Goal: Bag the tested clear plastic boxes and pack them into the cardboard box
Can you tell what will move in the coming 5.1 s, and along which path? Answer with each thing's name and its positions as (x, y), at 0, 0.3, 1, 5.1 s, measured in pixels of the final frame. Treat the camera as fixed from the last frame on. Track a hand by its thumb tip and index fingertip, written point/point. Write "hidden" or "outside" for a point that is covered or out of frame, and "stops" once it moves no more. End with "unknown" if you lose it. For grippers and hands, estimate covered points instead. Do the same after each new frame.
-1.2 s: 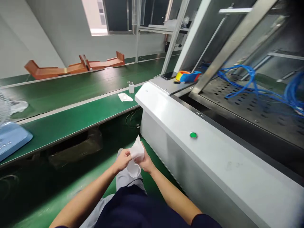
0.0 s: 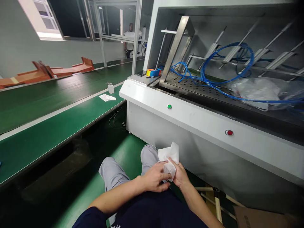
white foam bag: (169, 158) (183, 153) (218, 140) hidden
left hand: (169, 186)/(172, 179) (181, 167)/(181, 159) (222, 137)/(216, 139) (126, 146)/(126, 149)

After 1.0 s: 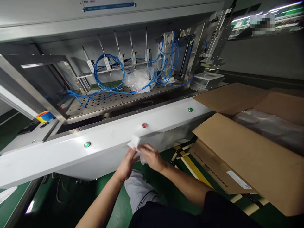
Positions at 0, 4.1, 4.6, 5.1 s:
left hand: (133, 147)/(137, 144) outside outside unknown

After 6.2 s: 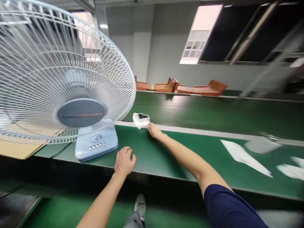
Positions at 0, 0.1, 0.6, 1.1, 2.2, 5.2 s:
white foam bag: (141, 122) (147, 133) (185, 189) hidden hidden hidden
clear plastic box: (143, 117) (149, 128) (179, 170) outside hidden hidden
left hand: (133, 154)/(133, 151) (135, 154)/(134, 149) (168, 169)/(166, 148) outside unknown
right hand: (151, 131)/(150, 131) (156, 141)/(154, 139) (181, 202)/(176, 191) unknown

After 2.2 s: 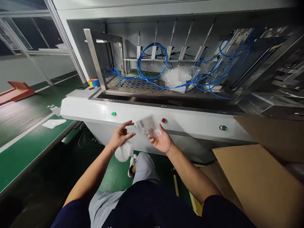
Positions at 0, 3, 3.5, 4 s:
white foam bag: (124, 152) hidden (161, 122) (120, 135)
clear plastic box: (148, 127) (278, 97) (277, 96) hidden
right hand: (157, 122)/(149, 128) (284, 98)/(299, 99) (226, 127)/(225, 113) unknown

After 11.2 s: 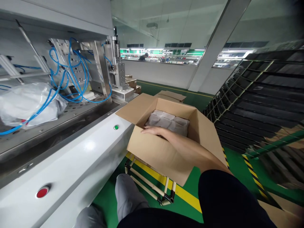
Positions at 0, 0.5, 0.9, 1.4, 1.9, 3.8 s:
white foam bag: hidden outside (93, 178) (125, 144) (136, 147) (125, 144)

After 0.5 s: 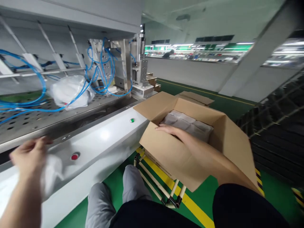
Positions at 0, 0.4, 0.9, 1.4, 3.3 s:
white foam bag: (51, 174) (111, 157) (139, 136) (150, 142) (139, 137)
left hand: (54, 139)/(57, 139) (100, 131)/(102, 129) (132, 132)/(129, 127) (139, 133)/(137, 128) (133, 130)/(132, 132)

